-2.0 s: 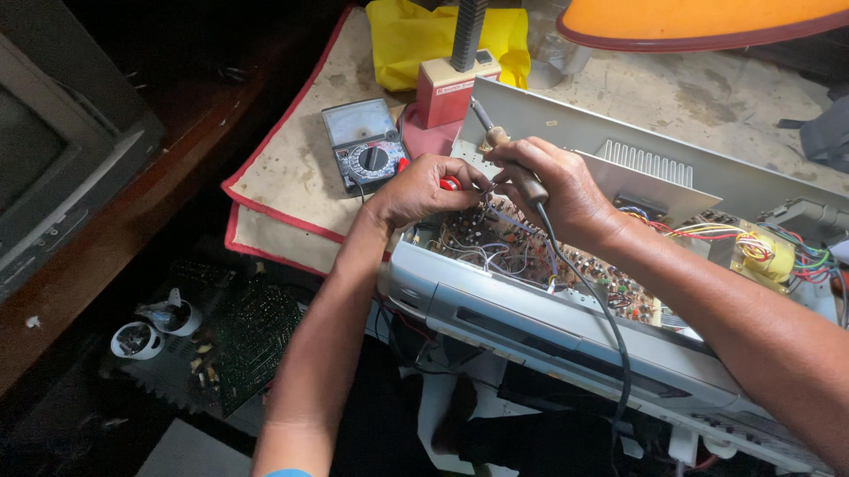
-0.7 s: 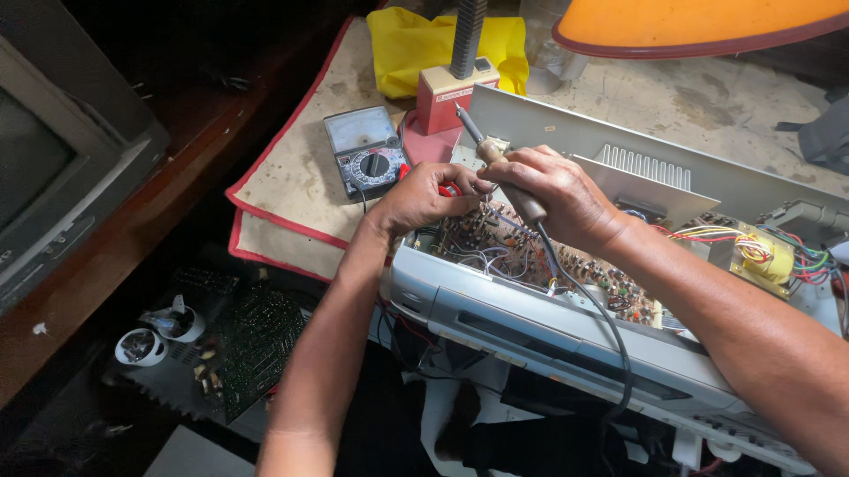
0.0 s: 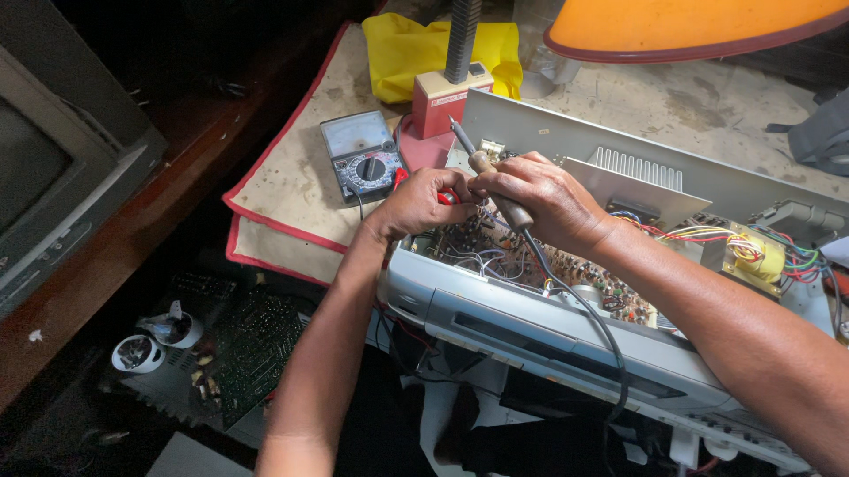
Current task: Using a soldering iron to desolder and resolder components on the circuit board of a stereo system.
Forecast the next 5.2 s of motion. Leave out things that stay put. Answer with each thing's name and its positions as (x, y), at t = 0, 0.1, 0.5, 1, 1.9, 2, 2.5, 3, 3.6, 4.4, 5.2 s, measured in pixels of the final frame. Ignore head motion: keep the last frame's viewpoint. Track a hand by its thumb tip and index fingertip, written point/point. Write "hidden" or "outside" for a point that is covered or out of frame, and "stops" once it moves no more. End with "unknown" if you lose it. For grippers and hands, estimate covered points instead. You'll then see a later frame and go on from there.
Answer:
soldering iron with beige handle: (494, 182) (494, 181) (496, 183) (502, 170) (501, 166) (516, 149) (571, 158) (610, 180) (592, 196) (584, 198) (576, 197)
small red solder wire spool: (447, 197) (447, 199) (449, 198) (449, 196) (447, 196) (448, 193) (451, 186) (462, 186) (449, 190) stops
left hand: (481, 216)/(474, 210) (481, 215)/(474, 209) (480, 215)/(473, 210) (481, 214)/(475, 211) (480, 212)/(476, 207) (479, 206)/(476, 205) (478, 198)/(474, 201) (490, 205)/(486, 203) (482, 193)/(476, 194) stops
right hand: (495, 192)/(473, 185) (495, 193)/(472, 185) (492, 194)/(475, 191) (500, 182)/(481, 174) (500, 179)/(484, 168) (505, 168)/(495, 150) (551, 186)/(548, 139) (582, 198)/(585, 162) (570, 207)/(567, 179) (572, 197)/(561, 178) (565, 199)/(561, 181)

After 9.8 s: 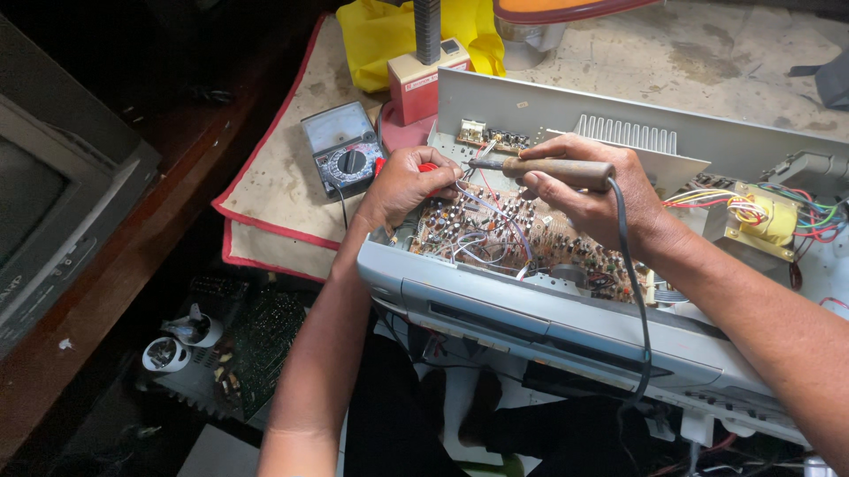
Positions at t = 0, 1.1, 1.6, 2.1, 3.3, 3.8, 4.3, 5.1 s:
soldering iron with beige handle: (543, 170) (609, 132) (604, 134) (598, 135) stops
small red solder wire spool: (427, 170) (365, 160) hidden hidden (263, 170) stops
left hand: (460, 175)/(454, 176) (408, 143)/(407, 150) outside unknown
right hand: (533, 176)/(527, 155) (595, 121)/(586, 119) (594, 127)/(586, 126) (586, 129)/(582, 127) (583, 126)/(575, 127) (587, 128)/(580, 126) stops

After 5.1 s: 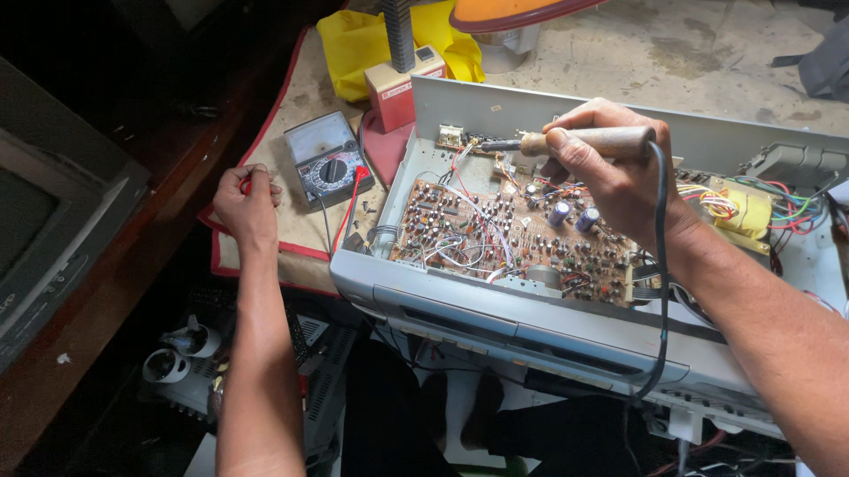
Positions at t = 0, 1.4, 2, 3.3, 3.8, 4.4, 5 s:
soldering iron with beige handle: (560, 143) (564, 140) (584, 107) (607, 121) (604, 122) (582, 136) (597, 128)
right hand: (550, 134)/(543, 136) (554, 128)/(548, 131) (564, 104)/(573, 96) (592, 108)/(587, 142) (583, 114)/(591, 130) (573, 143)/(563, 137) (585, 135)/(572, 135)

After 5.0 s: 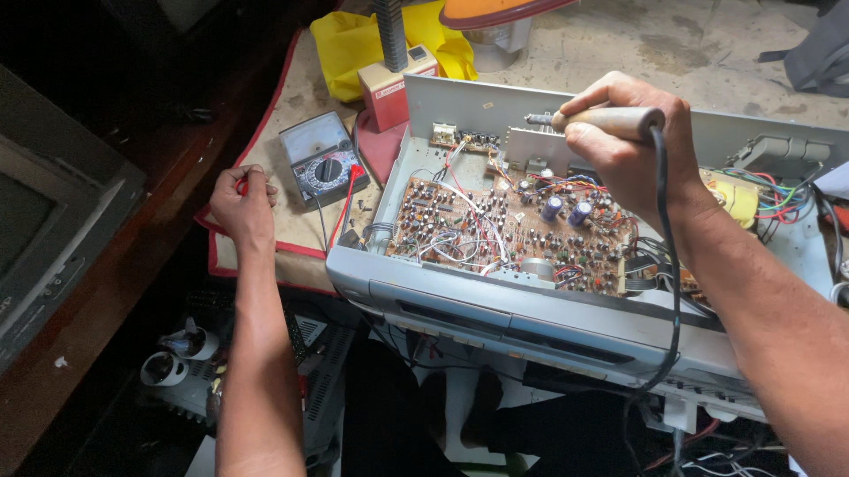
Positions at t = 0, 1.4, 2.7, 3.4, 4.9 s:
right hand: (576, 130)/(563, 130) (569, 116)/(567, 114) (554, 130)/(558, 131) (563, 126)/(565, 133) (567, 138)/(557, 127)

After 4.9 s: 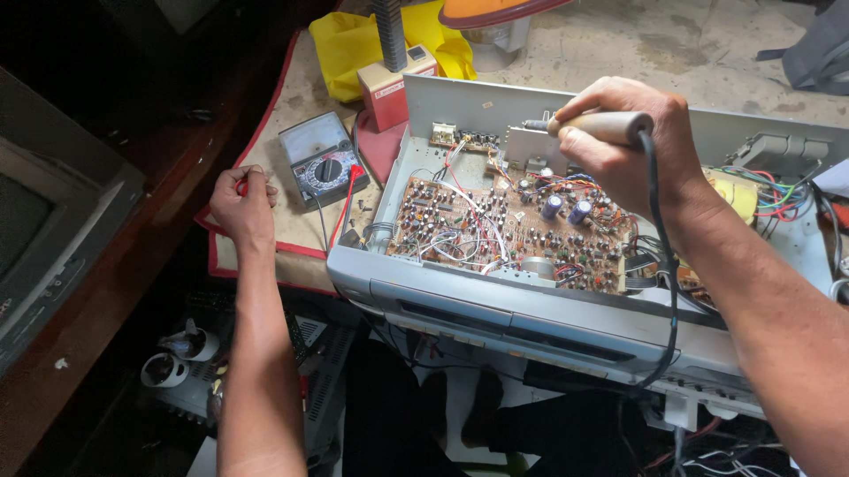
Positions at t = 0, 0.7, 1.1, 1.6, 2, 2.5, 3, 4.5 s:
right hand: (566, 136)/(556, 125) (578, 137)/(565, 128) (577, 137)/(564, 127) (569, 140)/(559, 128) (568, 142)/(561, 128) (570, 141)/(561, 131) (570, 130)/(565, 127) (569, 130)/(570, 138)

